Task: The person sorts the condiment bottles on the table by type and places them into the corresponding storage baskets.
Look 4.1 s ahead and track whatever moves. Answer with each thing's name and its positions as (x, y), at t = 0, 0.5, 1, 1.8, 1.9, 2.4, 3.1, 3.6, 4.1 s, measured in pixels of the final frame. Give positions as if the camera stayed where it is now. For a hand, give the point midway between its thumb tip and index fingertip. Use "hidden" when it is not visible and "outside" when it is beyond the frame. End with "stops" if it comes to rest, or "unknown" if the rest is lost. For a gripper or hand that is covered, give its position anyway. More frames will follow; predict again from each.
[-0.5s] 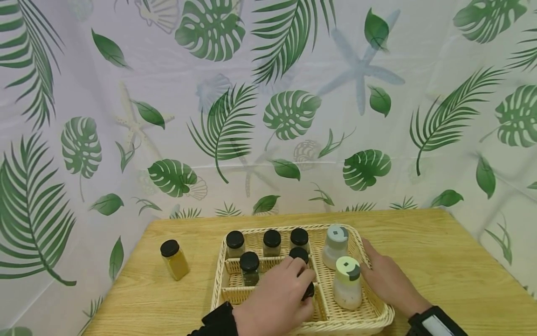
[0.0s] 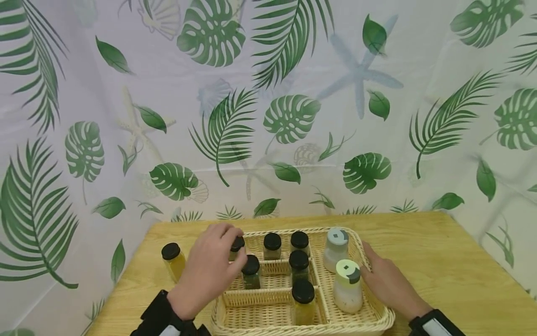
black-lidded jar of yellow spice: (175, 262) (177, 264) (179, 265) (180, 265) (180, 266) (190, 261) (209, 267) (227, 280) (243, 289)
left hand: (253, 235) (204, 235) (194, 240) (195, 246) (195, 245) (204, 239) (219, 246) (239, 258) (252, 269)

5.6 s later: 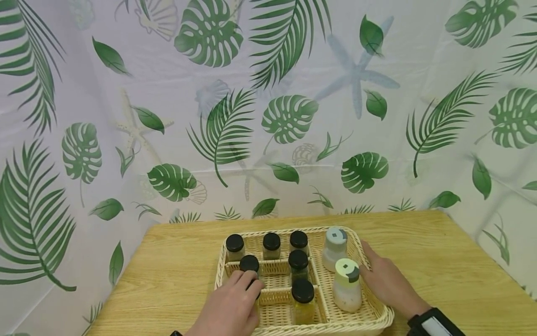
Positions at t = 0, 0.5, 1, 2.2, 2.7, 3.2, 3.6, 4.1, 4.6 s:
cream wicker divided basket: (301, 285) (301, 285) (301, 285) (301, 285) (302, 285) (301, 282) (300, 274) (298, 261) hidden
left hand: (268, 284) (271, 277) (232, 253) (234, 258) (235, 258) (235, 256) (236, 249) (239, 238) unknown
right hand: (361, 244) (361, 244) (362, 245) (362, 243) (361, 243) (361, 242) (358, 237) (354, 227) unknown

